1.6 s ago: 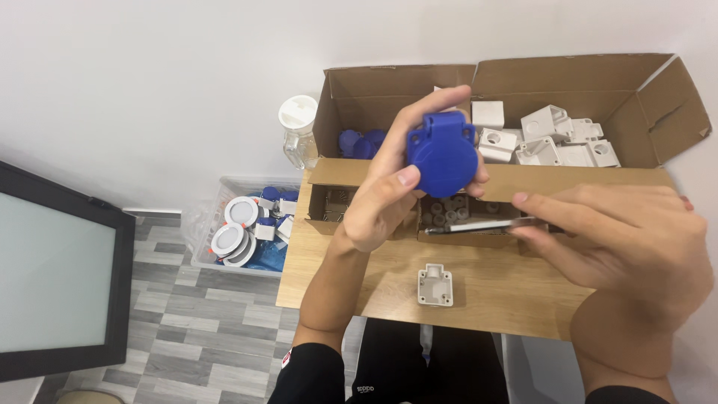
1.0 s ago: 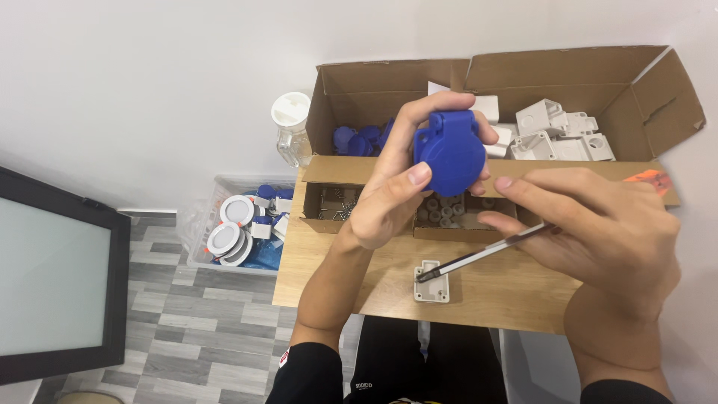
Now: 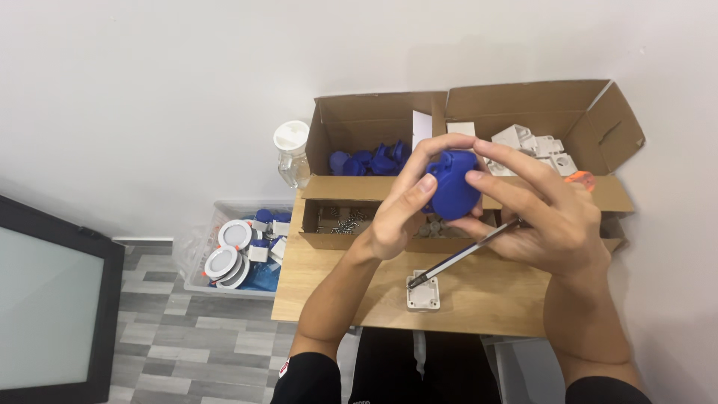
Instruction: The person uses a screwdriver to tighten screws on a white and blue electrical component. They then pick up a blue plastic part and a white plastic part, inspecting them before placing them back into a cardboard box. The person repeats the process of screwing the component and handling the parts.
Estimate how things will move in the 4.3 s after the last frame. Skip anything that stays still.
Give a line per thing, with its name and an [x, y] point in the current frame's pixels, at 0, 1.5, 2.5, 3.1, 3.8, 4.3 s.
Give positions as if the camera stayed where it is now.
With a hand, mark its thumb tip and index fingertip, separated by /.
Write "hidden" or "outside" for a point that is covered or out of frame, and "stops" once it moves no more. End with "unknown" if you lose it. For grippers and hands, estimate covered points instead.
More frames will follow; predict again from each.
orange-handled screwdriver: [513, 223] [540, 159] [497, 223] [520, 224] stops
left hand: [432, 179]/[472, 145] [411, 160]/[473, 138] [426, 182]/[454, 137] [458, 213]/[448, 148] [451, 213]/[444, 154] [453, 218]/[439, 158]
right hand: [446, 216]/[472, 176] [522, 140]/[479, 164] [434, 220]/[468, 170] [476, 200]/[480, 151] [481, 201]/[492, 182] [485, 199]/[502, 169]

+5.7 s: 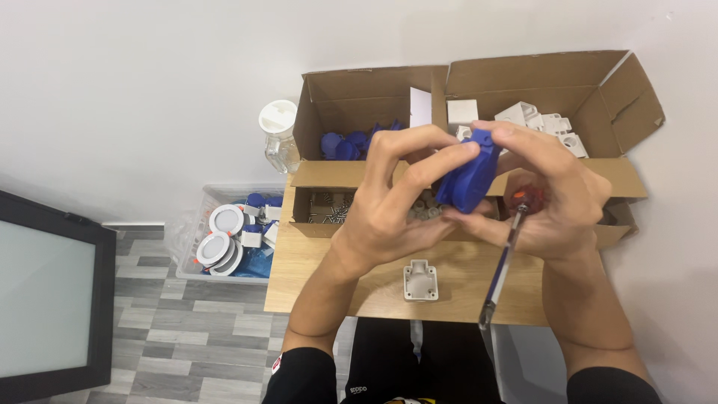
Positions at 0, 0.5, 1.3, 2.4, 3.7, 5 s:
blue flip-lid socket cover: [468, 174] [460, 186] [453, 201] [446, 184] [380, 132] [384, 132]
orange-handled screwdriver: [517, 220] [511, 221] [592, 232] [497, 222] [503, 200] [436, 261]
left hand: [477, 208]/[468, 148] [431, 190]/[458, 135] [423, 181]/[468, 161] [426, 172]/[466, 125] [404, 166]/[375, 108] [396, 138]/[383, 122]
right hand: [442, 205]/[499, 131] [446, 229]/[480, 170] [557, 223]/[508, 176] [436, 223]/[477, 159] [439, 195]/[445, 161] [435, 292]/[424, 272]

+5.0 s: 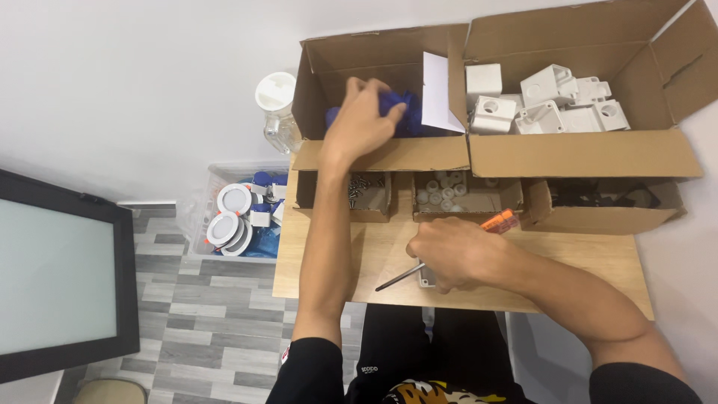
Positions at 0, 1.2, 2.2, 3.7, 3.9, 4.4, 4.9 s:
orange-handled screwdriver: [449, 250] [591, 237] [577, 264] [592, 240] [584, 243] [564, 207] [559, 208]
white plastic socket housing: [430, 273] [505, 188] [508, 211] [492, 194] [496, 193] [497, 182] [498, 176]
left hand: [405, 115]/[391, 97] [472, 214]/[498, 112] [462, 230]/[508, 121] [478, 230]/[458, 138] [481, 208]/[458, 153] [475, 214]/[429, 177] [475, 206]/[449, 180]
right hand: [448, 284]/[436, 262] [502, 215]/[522, 156] [482, 250]/[550, 206] [495, 249]/[576, 174] [489, 241]/[565, 174] [502, 194]/[534, 119] [478, 195]/[533, 116]

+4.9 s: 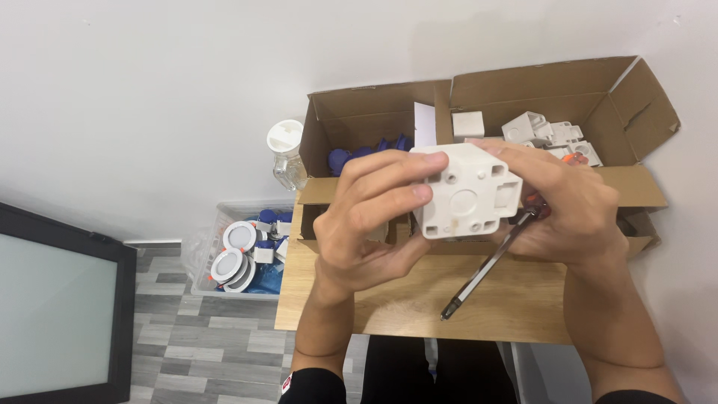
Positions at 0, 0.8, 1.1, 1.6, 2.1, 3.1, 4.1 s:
orange-handled screwdriver: [524, 222] [506, 283] [474, 283] [482, 279] [501, 257] [479, 234] [545, 191]
white plastic socket housing: [464, 192] [431, 185] [422, 189] [394, 176] [388, 206] [420, 159] [489, 151]
left hand: [450, 218]/[423, 194] [448, 218]/[418, 162] [426, 228]/[400, 162] [428, 199]/[355, 119] [382, 247]/[361, 159] [410, 184]/[398, 126] [460, 184]/[462, 154]
right hand: [457, 214]/[495, 148] [444, 250]/[462, 234] [413, 256]/[402, 252] [419, 257]/[417, 262] [416, 255]/[462, 216] [419, 226]/[449, 192] [481, 183]/[503, 109]

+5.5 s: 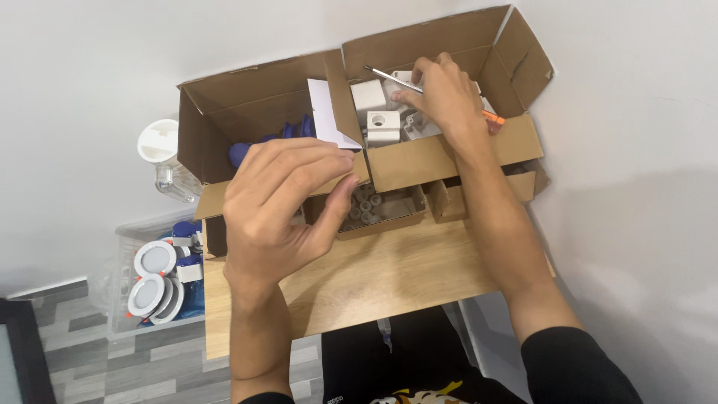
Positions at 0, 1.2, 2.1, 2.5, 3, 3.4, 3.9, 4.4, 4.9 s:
orange-handled screwdriver: [438, 95] [410, 267] [458, 237] [461, 236] [446, 239] [449, 246] [444, 249] [448, 248] [442, 251]
assembled white and blue socket: hidden hidden [248, 234] [250, 235] [204, 277] [168, 335] [351, 298] [389, 288] [381, 297]
small white threaded nut: hidden hidden hidden hidden hidden [175, 317] [363, 281] [389, 270] hidden
left hand: [352, 169]/[349, 170] [216, 266]/[200, 265] [258, 241]/[238, 232] [259, 242]/[243, 226] [221, 281]/[189, 266] [193, 346]/[144, 327] [374, 322]/[342, 277] [410, 316]/[381, 265] [409, 321]/[380, 270]
right hand: [393, 95]/[419, 85] [391, 282]/[365, 286] [427, 233]/[423, 244] [437, 237]/[428, 239] [422, 241]/[417, 245] [418, 251]/[412, 253] [422, 256]/[417, 256] [422, 257]/[419, 254] [371, 280]/[377, 280]

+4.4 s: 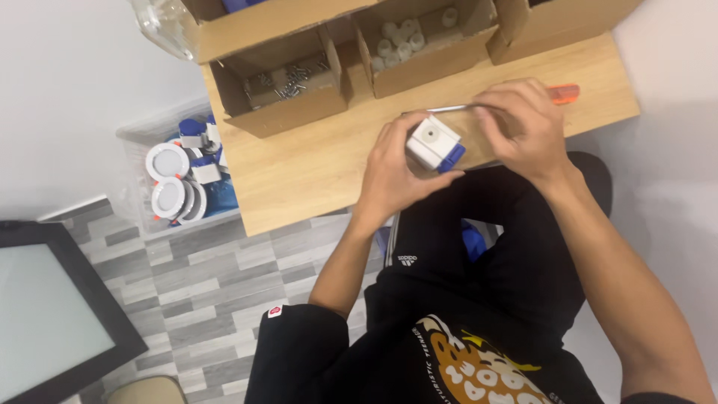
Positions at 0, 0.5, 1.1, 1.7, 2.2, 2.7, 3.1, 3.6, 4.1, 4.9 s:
orange-handled screwdriver: [499, 102] [492, 107] [492, 107] [492, 107] [492, 107] [492, 107] [492, 107] [492, 107] [492, 107] [537, 114]
assembled white and blue socket: [435, 145] [426, 156] [427, 155] [429, 152] [433, 146] [424, 144] [423, 149] [416, 150] [404, 143] [378, 115]
small white threaded nut: [430, 132] hidden hidden hidden [423, 139] [426, 143] [442, 142] [486, 69] [448, 41] [448, 41]
left hand: [459, 175]/[427, 116] [460, 178]/[424, 125] [457, 180]/[424, 126] [459, 173]/[420, 123] [462, 169]/[423, 121] [453, 167]/[422, 116] [446, 175]/[416, 120] [438, 181]/[401, 124] [427, 188]/[392, 150] [395, 128]/[376, 108]
right hand: [474, 106]/[472, 101] [414, 136]/[421, 136] [414, 140]/[426, 130] [431, 149]/[406, 144] [425, 145]/[416, 131] [413, 143]/[408, 120] [427, 143]/[423, 140] [446, 70]/[452, 63] [519, 70]/[523, 64] [592, 110]/[595, 96]

